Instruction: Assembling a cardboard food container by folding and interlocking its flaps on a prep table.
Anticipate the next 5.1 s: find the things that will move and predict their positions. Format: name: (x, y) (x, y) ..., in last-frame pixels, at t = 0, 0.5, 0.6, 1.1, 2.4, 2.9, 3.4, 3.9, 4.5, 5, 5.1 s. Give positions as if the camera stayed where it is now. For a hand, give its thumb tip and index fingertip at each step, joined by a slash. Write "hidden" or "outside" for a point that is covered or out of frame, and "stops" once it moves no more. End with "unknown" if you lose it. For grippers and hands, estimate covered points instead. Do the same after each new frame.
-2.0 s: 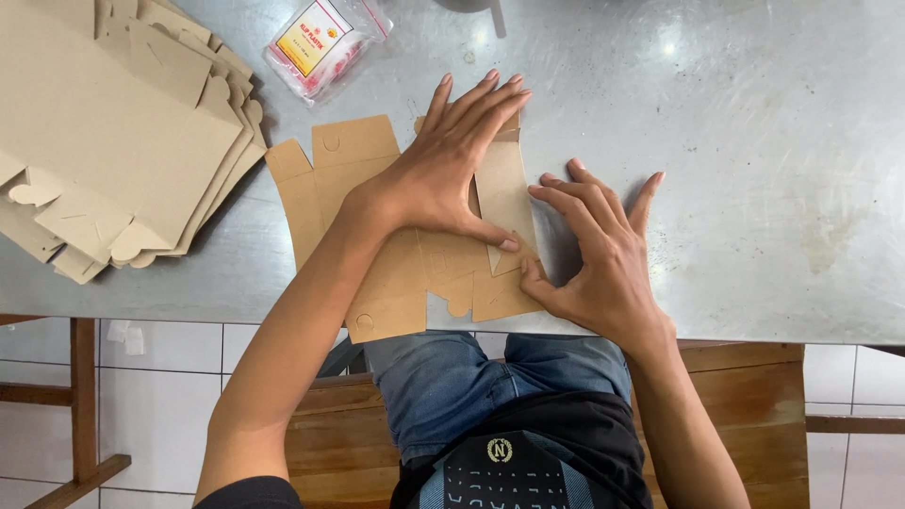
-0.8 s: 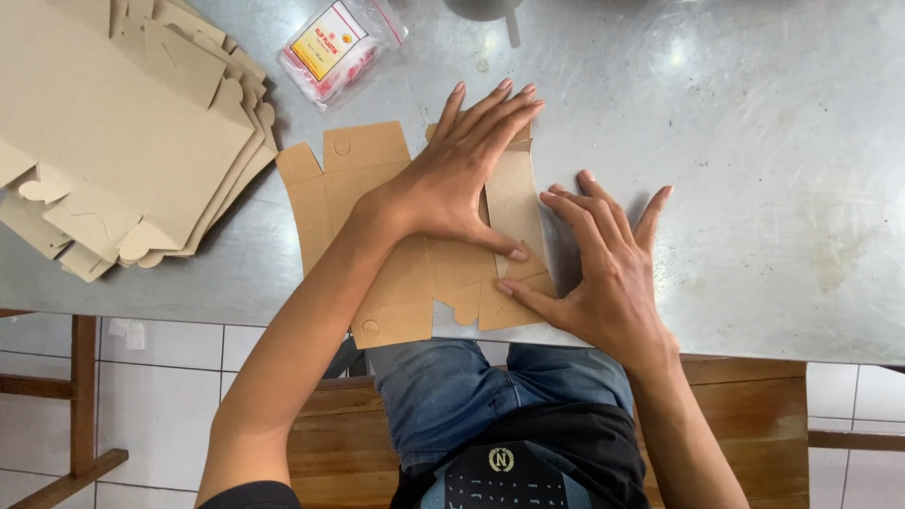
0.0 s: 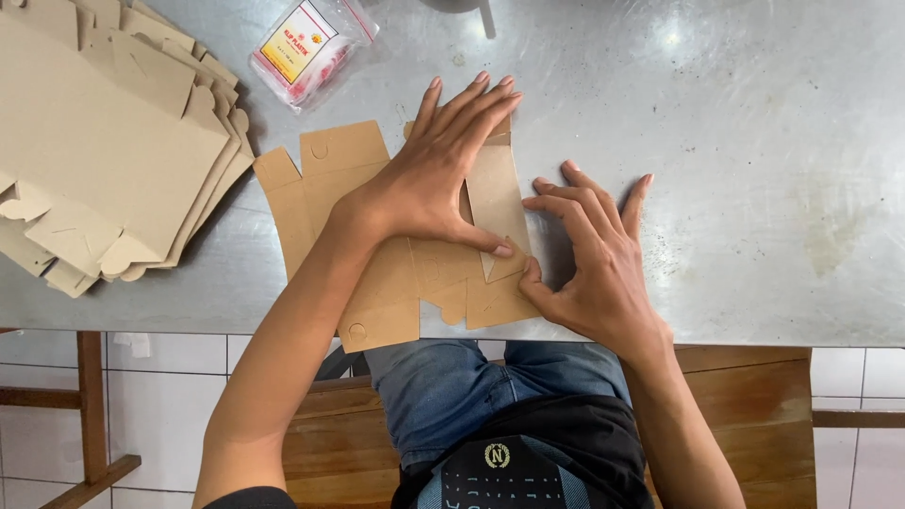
brown die-cut cardboard box blank: (409, 232) (407, 232) (406, 232) (407, 231) (428, 231) (483, 237) (454, 257) (501, 212) (480, 197) stops
left hand: (515, 261)/(519, 97) (512, 259)/(518, 96) (511, 257)/(517, 97) (514, 262)/(517, 95) (477, 133)/(478, 57) (502, 442)/(465, 287) (251, 321)/(185, 307) (528, 225)/(527, 138) (605, 288)/(544, 115) (592, 269)/(559, 110) (592, 266)/(574, 114)
right hand: (530, 260)/(527, 209) (488, 274)/(525, 199) (487, 277)/(524, 199) (514, 254)/(522, 203) (579, 263)/(593, 272) (651, 285)/(631, 240) (727, 120)/(731, 161) (644, 94)/(642, 105) (587, 150)/(571, 112) (562, 186)/(574, 86) (554, 186)/(582, 86)

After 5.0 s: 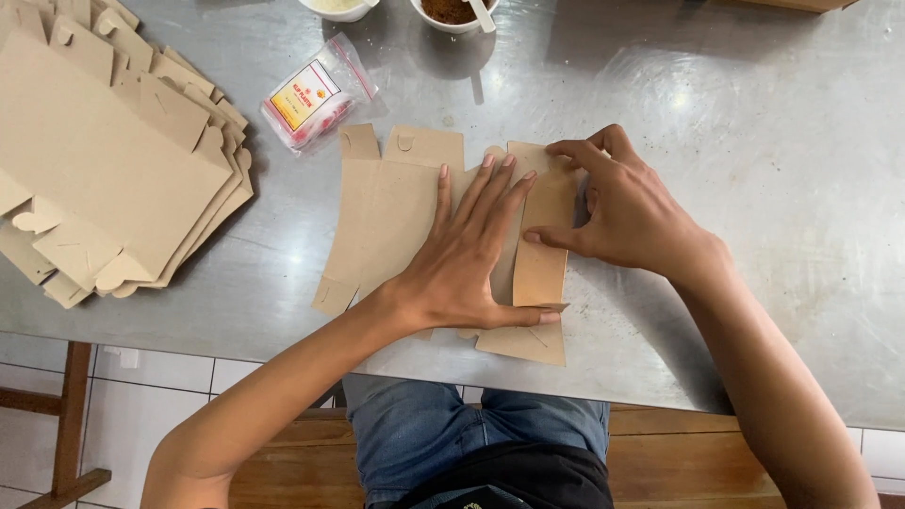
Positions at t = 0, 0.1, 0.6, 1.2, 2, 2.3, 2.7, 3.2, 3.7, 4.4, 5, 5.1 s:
left hand: (556, 324)/(532, 174) (557, 320)/(544, 180) (548, 302)/(544, 164) (546, 304)/(543, 168) (543, 306)/(548, 206) (545, 305)/(547, 207) (544, 307)/(549, 207) (547, 306)/(538, 211) (544, 307)/(549, 207) stops
right hand: (533, 242)/(550, 153) (526, 242)/(558, 153) (541, 218)/(566, 160) (577, 184)/(574, 150) (570, 193)/(568, 168) (573, 199)/(571, 163) (556, 191)/(570, 149) (532, 180)/(569, 143) (566, 200)/(577, 146) (551, 191)/(577, 140) (546, 190)/(578, 138) (553, 196)/(578, 138)

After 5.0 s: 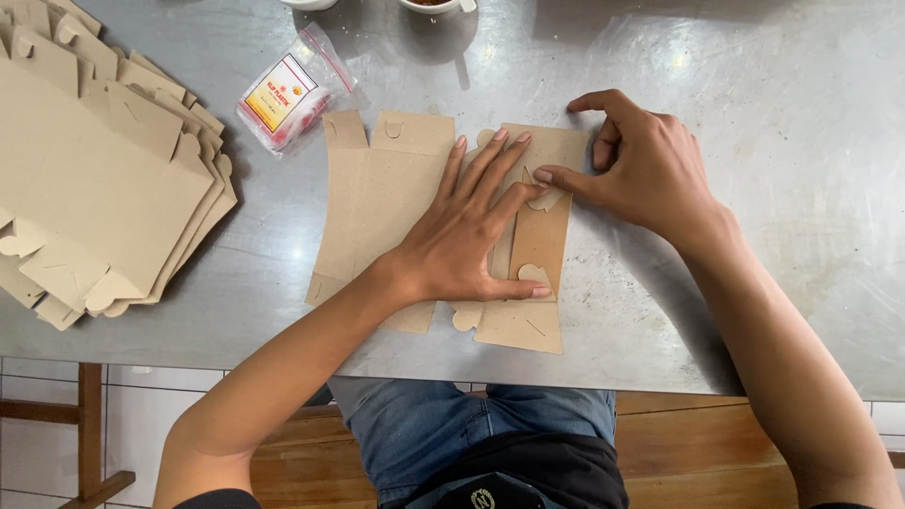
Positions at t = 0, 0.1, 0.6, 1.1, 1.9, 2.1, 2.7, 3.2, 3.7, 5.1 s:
left hand: (549, 298)/(545, 190) (550, 298)/(543, 190) (550, 296)/(548, 189) (550, 294)/(547, 189) (543, 278)/(550, 193) (544, 278)/(550, 190) (544, 277)/(546, 194) (535, 279)/(548, 189) (536, 278)/(544, 190) (540, 271)/(546, 191)
right hand: (543, 174)/(573, 116) (551, 180)/(574, 116) (566, 186)/(573, 126) (541, 169)/(576, 123) (578, 188)/(590, 125) (570, 184)/(587, 126) (534, 162)/(594, 117) (556, 288)/(548, 124) (523, 296)/(528, 133) (538, 308)/(533, 139)

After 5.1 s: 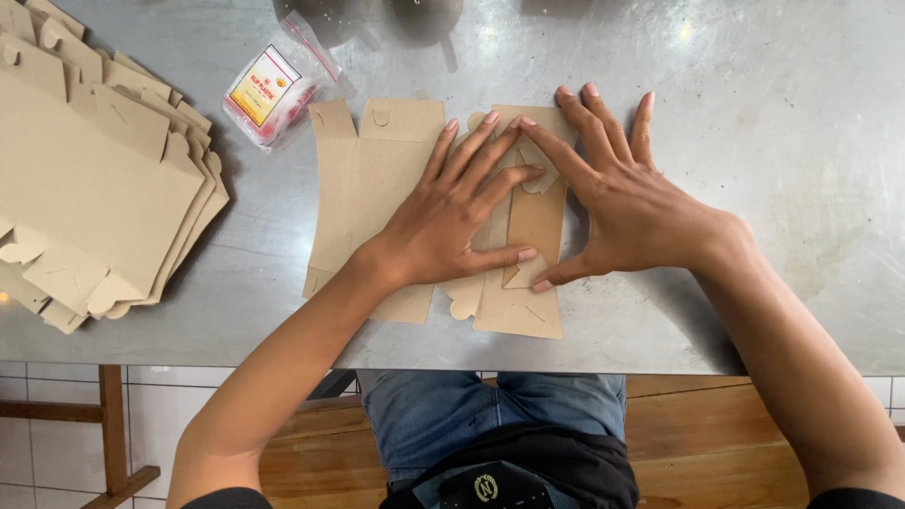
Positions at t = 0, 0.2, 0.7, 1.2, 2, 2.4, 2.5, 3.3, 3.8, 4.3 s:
brown die-cut cardboard box blank: (441, 215) (440, 216) (440, 215) (441, 215) (441, 215) (442, 215) (443, 216) (454, 211) (469, 217) (469, 216)
left hand: (536, 256)/(539, 173) (537, 256)/(538, 173) (538, 256)/(539, 168) (537, 256)/(541, 173) (538, 254)/(541, 168) (540, 255)/(535, 161) (538, 256)/(538, 156) (610, 291)/(559, 225) (574, 321)/(592, 270) (576, 281)/(587, 190)
right hand: (535, 293)/(522, 118) (519, 292)/(520, 118) (498, 294)/(510, 119) (537, 294)/(529, 114) (508, 294)/(508, 121) (491, 293)/(501, 126) (494, 294)/(500, 126) (624, 147)/(586, 149) (614, 109)/(593, 116) (615, 159)/(593, 129)

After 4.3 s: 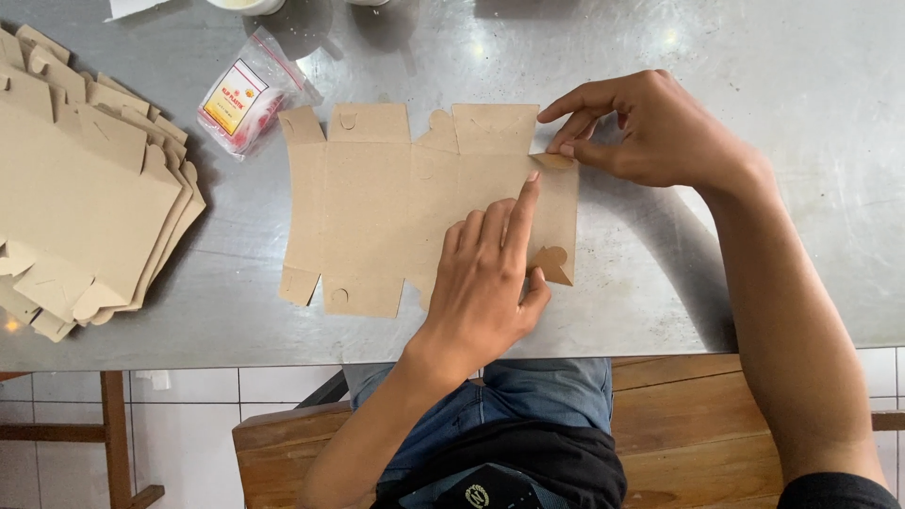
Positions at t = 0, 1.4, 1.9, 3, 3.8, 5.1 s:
brown die-cut cardboard box blank: (428, 211) (428, 209) (427, 207) (417, 202) stops
left hand: (535, 269)/(534, 179) (539, 253)/(551, 190) (537, 257)/(549, 183) (528, 260)/(543, 184) (503, 195)/(533, 154) (433, 280)/(407, 198)
right hand: (563, 150)/(541, 122) (568, 151)/(620, 97) (555, 272)/(522, 90) (514, 285)/(507, 90) (556, 245)/(553, 238) (516, 88)/(511, 87)

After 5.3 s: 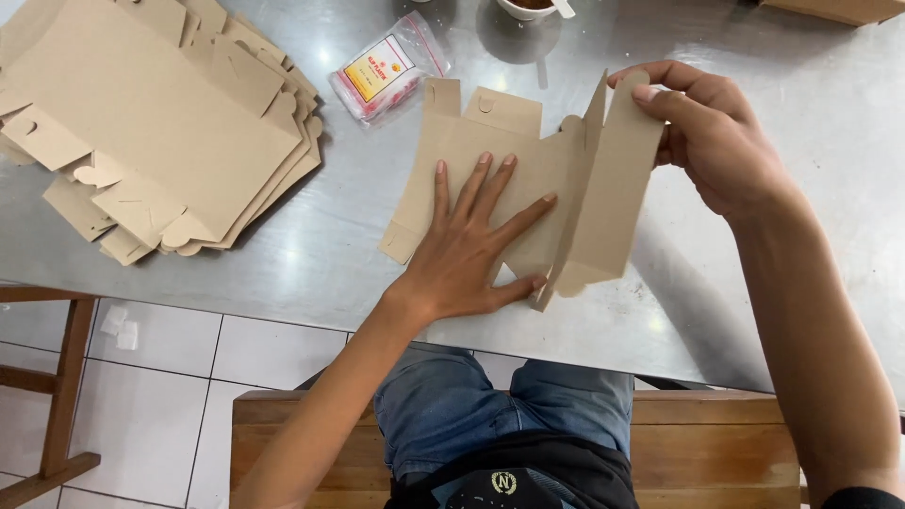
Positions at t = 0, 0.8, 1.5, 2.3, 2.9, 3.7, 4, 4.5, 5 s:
brown die-cut cardboard box blank: (526, 195) (485, 199) (501, 189) stops
left hand: (546, 279)/(555, 197) (487, 235)/(533, 200) (495, 209)/(518, 165) (520, 235)/(532, 178) stops
right hand: (642, 92)/(613, 90) (580, 152)/(584, 122) (553, 230)/(591, 98) (565, 179)/(613, 83) (563, 199)/(610, 85) (550, 243)/(574, 122) (569, 186)/(616, 89) (572, 187)/(616, 90) (552, 252)/(571, 122)

